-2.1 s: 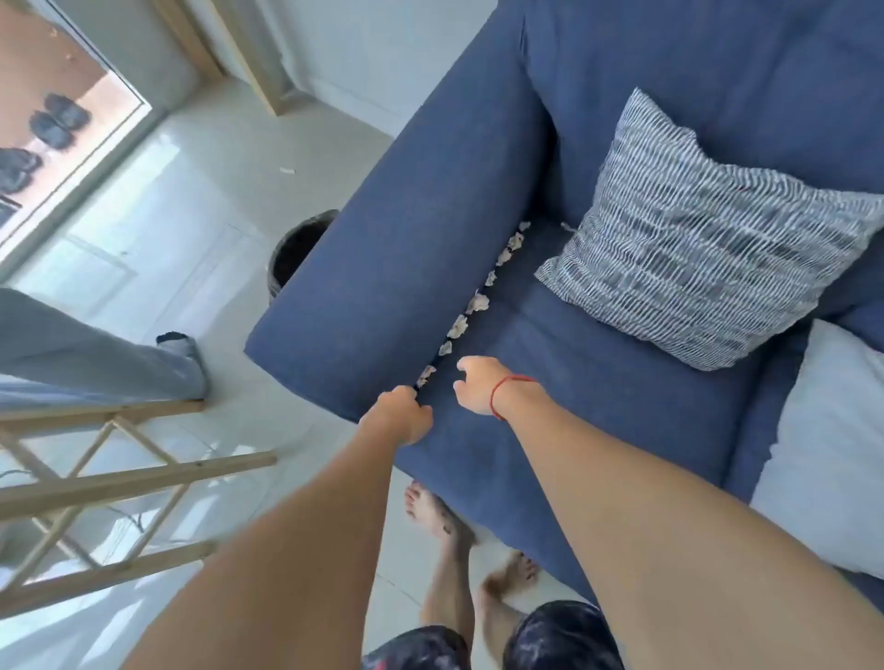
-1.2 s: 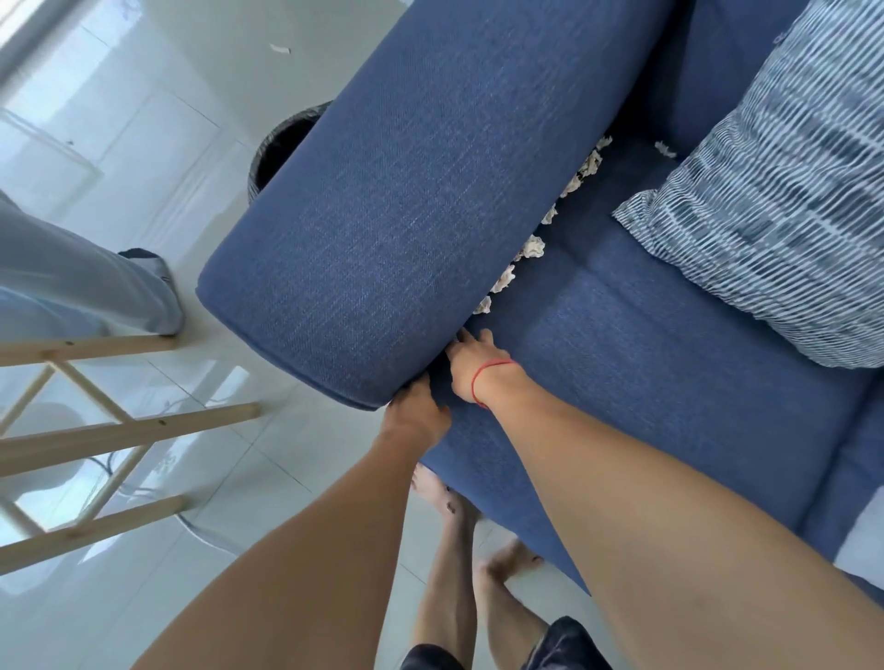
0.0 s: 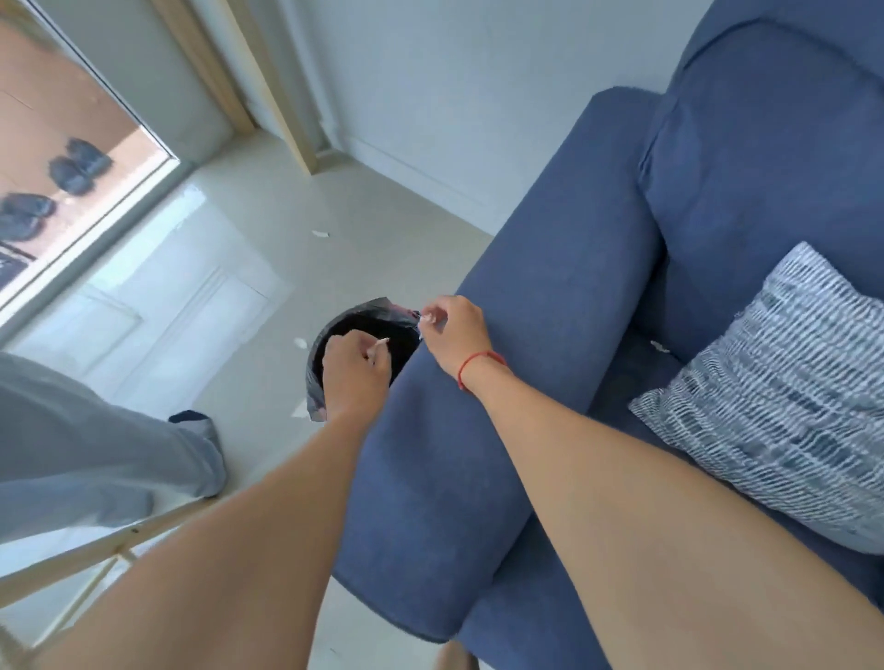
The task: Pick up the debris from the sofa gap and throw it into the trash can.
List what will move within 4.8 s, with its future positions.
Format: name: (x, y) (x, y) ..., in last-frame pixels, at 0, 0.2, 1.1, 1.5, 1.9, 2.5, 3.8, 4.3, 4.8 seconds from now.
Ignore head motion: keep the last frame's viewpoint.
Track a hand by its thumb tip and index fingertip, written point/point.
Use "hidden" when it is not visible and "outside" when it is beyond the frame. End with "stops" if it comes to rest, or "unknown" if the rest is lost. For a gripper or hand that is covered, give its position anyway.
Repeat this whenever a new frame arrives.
crumpled white paper scrap: (378, 345) (348, 339) hidden hidden hidden hidden hidden hidden hidden
crumpled white paper scrap: (427, 319) (383, 316) hidden hidden hidden hidden hidden hidden hidden
crumpled white paper scrap: (528, 496) (528, 496) (528, 496) (528, 496) hidden hidden (595, 411) (406, 321) (356, 331)
crumpled white paper scrap: (541, 466) (541, 466) (541, 466) (541, 466) (541, 466) (541, 466) (625, 381) (459, 300) (387, 336)
left hand: (380, 344)/(383, 360) (345, 339)/(339, 331) (619, 363)/(590, 349) (611, 446)/(613, 459) (583, 494)/(552, 467) (550, 513)/(530, 479) (591, 408)/(595, 406) (403, 323)/(413, 319) (338, 330)/(338, 329)
right hand: (430, 321)/(420, 323) (389, 317)/(382, 312) (656, 362)/(648, 350) (657, 439)/(642, 423) (621, 474)/(598, 450) (576, 481)/(543, 469) (647, 384)/(634, 388) (461, 294)/(462, 317) (403, 322)/(389, 312)

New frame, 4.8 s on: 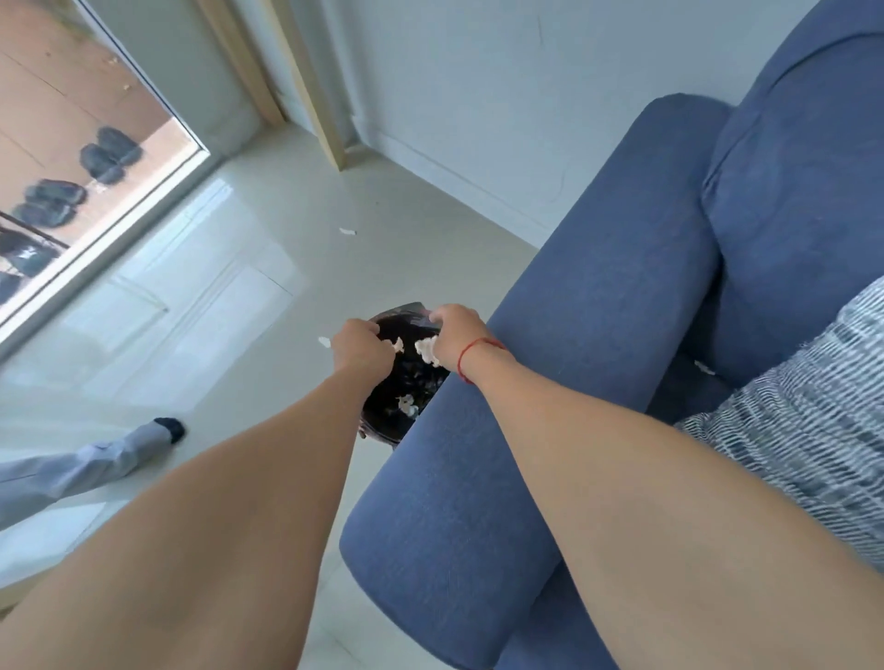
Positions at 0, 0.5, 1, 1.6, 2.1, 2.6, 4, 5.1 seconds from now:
crumpled white paper scrap: (607, 458) (607, 458) (603, 456) (598, 453) (598, 452) (687, 388) hidden hidden
crumpled white paper scrap: (616, 425) (616, 425) (616, 425) (616, 425) (621, 422) (717, 386) hidden hidden
left hand: (380, 344)/(379, 341) (576, 308)/(572, 308) (698, 448)/(697, 446) (616, 481)/(604, 450) (616, 480)/(595, 460) (693, 390)/(687, 379) (446, 335)/(417, 321) (649, 428)/(637, 395)
right hand: (448, 338)/(432, 326) (617, 312)/(622, 283) (737, 438)/(730, 420) (629, 456)/(604, 432) (624, 434)/(619, 435) (717, 390)/(708, 388) (491, 325)/(482, 315) (663, 405)/(644, 392)

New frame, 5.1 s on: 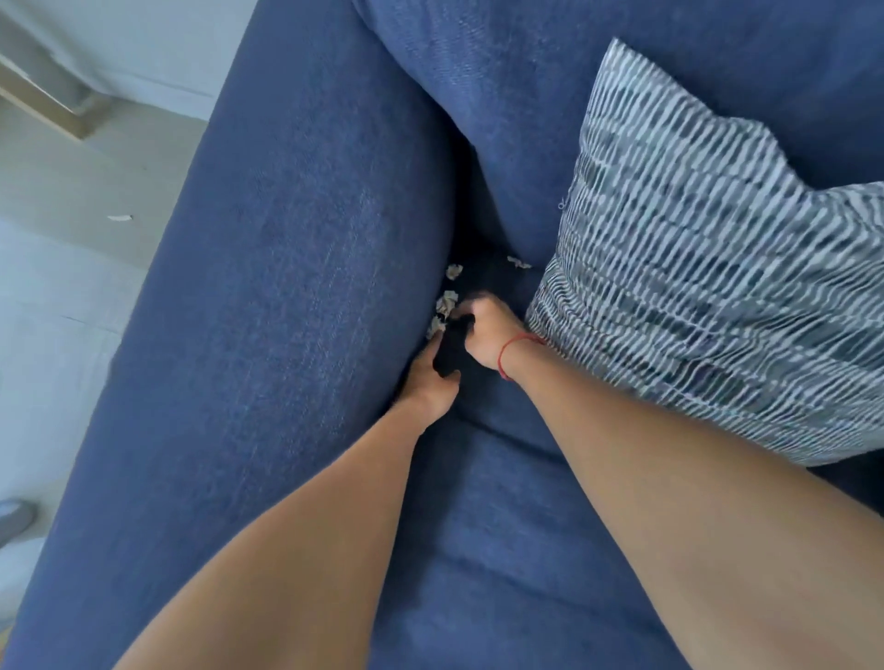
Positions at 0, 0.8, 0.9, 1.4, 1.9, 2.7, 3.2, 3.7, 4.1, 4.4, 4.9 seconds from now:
crumpled white paper scrap: (437, 326) (467, 292) (455, 265) (98, 304) outside hidden hidden hidden hidden hidden hidden
crumpled white paper scrap: (446, 303) (505, 269) (494, 259) (157, 259) outside hidden hidden hidden hidden hidden hidden
crumpled white paper scrap: (453, 271) (453, 271) (453, 271) (453, 271) (453, 271) (453, 271) (453, 271) (455, 267) (457, 264) (441, 259) (236, 243)
left hand: (456, 369)/(442, 328) (472, 292)/(460, 305) (449, 273)/(444, 270) (23, 307)/(52, 300) outside (254, 195)/(232, 167) (297, 151)/(241, 106) (299, 160)/(242, 116) (300, 162)/(243, 117) (294, 154)/(239, 114) (215, 306)/(185, 254)
right hand: (473, 331)/(453, 319) (524, 287)/(516, 301) (514, 273)/(497, 276) (173, 248)/(170, 263) outside (314, 228)/(335, 177) (448, 295)/(444, 287) (448, 305)/(442, 272) (466, 277)/(459, 278) (441, 265)/(436, 270) (220, 240)/(220, 227)

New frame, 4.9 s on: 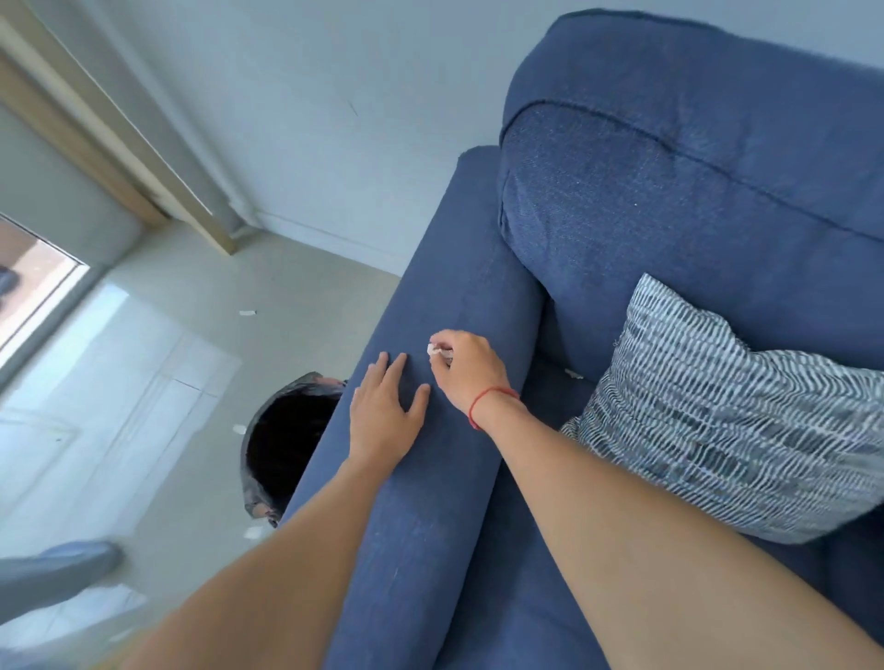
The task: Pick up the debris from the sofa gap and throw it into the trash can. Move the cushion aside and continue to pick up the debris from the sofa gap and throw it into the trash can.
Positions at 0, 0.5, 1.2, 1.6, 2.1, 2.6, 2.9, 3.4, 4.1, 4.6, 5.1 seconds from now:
crumpled white paper scrap: (438, 351) (451, 354) (280, 397) hidden hidden hidden hidden hidden hidden hidden hidden
striped blue and white cushion: (732, 421) (732, 421) (732, 421) (732, 421) (732, 421) (722, 416) (694, 414) (665, 444) (600, 595) (578, 622) (578, 622)
left hand: (421, 384)/(399, 354) (451, 354)/(452, 354) (284, 394)/(287, 402) (289, 413)/(282, 412) (350, 390)/(363, 405) (619, 350)/(602, 316) (748, 381)/(753, 327) (732, 487)/(703, 429) (669, 508)/(625, 478) (604, 434)/(581, 412) (586, 404)/(585, 381)
right hand: (438, 349)/(431, 342) (462, 364)/(455, 326) (377, 370)/(389, 333) (377, 374)/(391, 340) (400, 368)/(392, 341) (703, 356)/(714, 316) (819, 391)/(816, 368) (785, 493)/(803, 467) (691, 532)/(711, 558) (623, 443)/(624, 420) (595, 415)/(602, 385)

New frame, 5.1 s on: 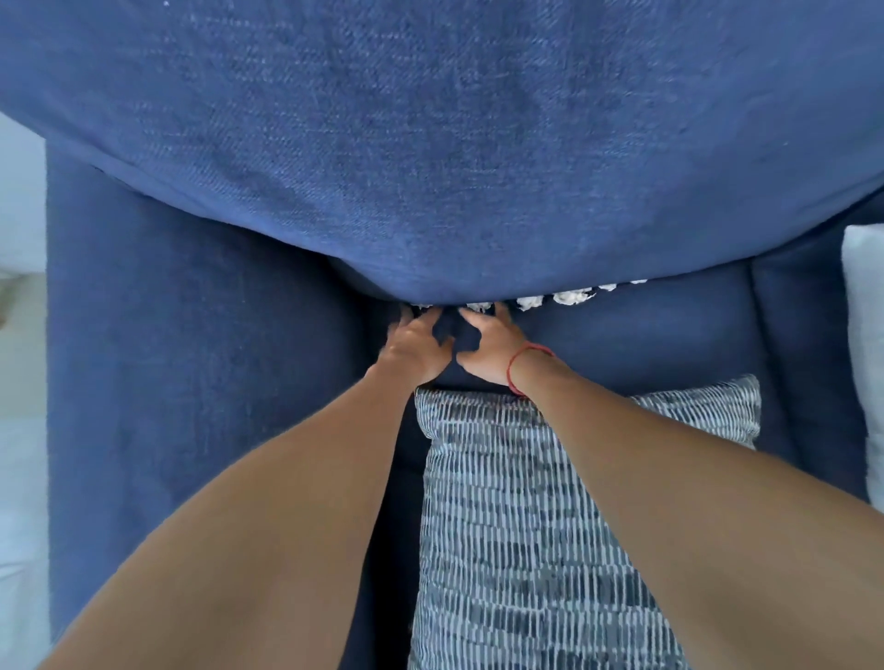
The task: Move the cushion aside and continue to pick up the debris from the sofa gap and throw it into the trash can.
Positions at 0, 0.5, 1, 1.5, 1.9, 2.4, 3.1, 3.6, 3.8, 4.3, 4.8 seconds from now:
crumpled white paper scrap: (421, 305) (416, 305) (407, 345) outside hidden hidden hidden hidden hidden hidden hidden
crumpled white paper scrap: (478, 307) (476, 305) (481, 332) outside outside hidden hidden hidden hidden hidden hidden
crumpled white paper scrap: (529, 301) (529, 301) (529, 301) (529, 301) (529, 301) (529, 301) (529, 301) (527, 302) (523, 321) (513, 381) (146, 397)
crumpled white paper scrap: (573, 296) (573, 296) (573, 296) (573, 296) (573, 296) (573, 296) (573, 296) (578, 295) (574, 296) (569, 352) (259, 374)
left hand: (449, 338)/(442, 302) (442, 321)/(427, 309) (406, 349)/(398, 335) outside outside outside/(23, 457) (543, 353)/(526, 313) (532, 341)/(539, 289) (533, 339)/(536, 287) (514, 379)/(511, 380) (138, 403)/(167, 400)
right hand: (460, 352)/(459, 301) (466, 340)/(469, 315) (485, 336)/(486, 321) outside/(8, 480) outside (86, 420)/(114, 345) (588, 356)/(583, 312) (593, 338)/(555, 284) (586, 340)/(556, 288) (564, 353)/(566, 354) (263, 381)/(270, 415)

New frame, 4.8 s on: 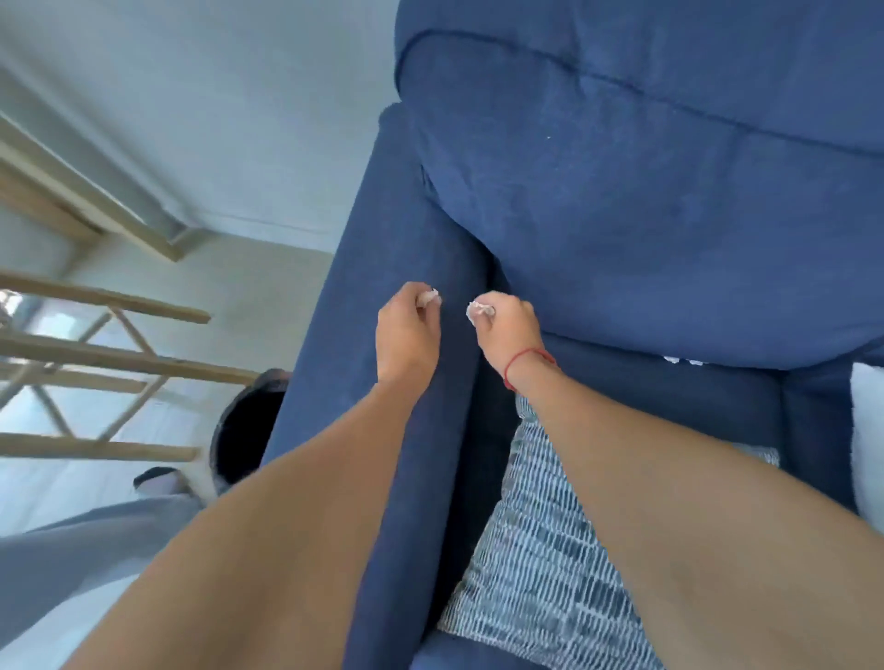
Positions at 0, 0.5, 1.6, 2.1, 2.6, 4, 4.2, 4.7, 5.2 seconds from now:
crumpled white paper scrap: (428, 297) (194, 394) hidden hidden hidden hidden hidden hidden hidden
crumpled white paper scrap: (479, 309) (258, 362) hidden hidden hidden hidden hidden hidden hidden
crumpled white paper scrap: (671, 359) (671, 359) (671, 359) (672, 359) (672, 359) (591, 362) (502, 325) (203, 389) hidden
crumpled white paper scrap: (696, 362) (696, 362) (696, 362) (696, 362) hidden (643, 359) (547, 329) (256, 347) hidden
left hand: (428, 297)/(434, 304) (202, 393)/(194, 386) (463, 291)/(443, 273) (655, 359)/(633, 347) (674, 396)/(678, 354) (601, 359)/(591, 361) (502, 323)/(503, 329) (188, 393)/(194, 393) (188, 414)/(194, 404)
right hand: (482, 314)/(480, 333) (260, 360)/(256, 369) (496, 326)/(505, 300) (685, 372)/(691, 355) (699, 396)/(692, 352) (654, 361)/(639, 362) (560, 330)/(548, 334) (265, 346)/(262, 353) (256, 372)/(260, 340)

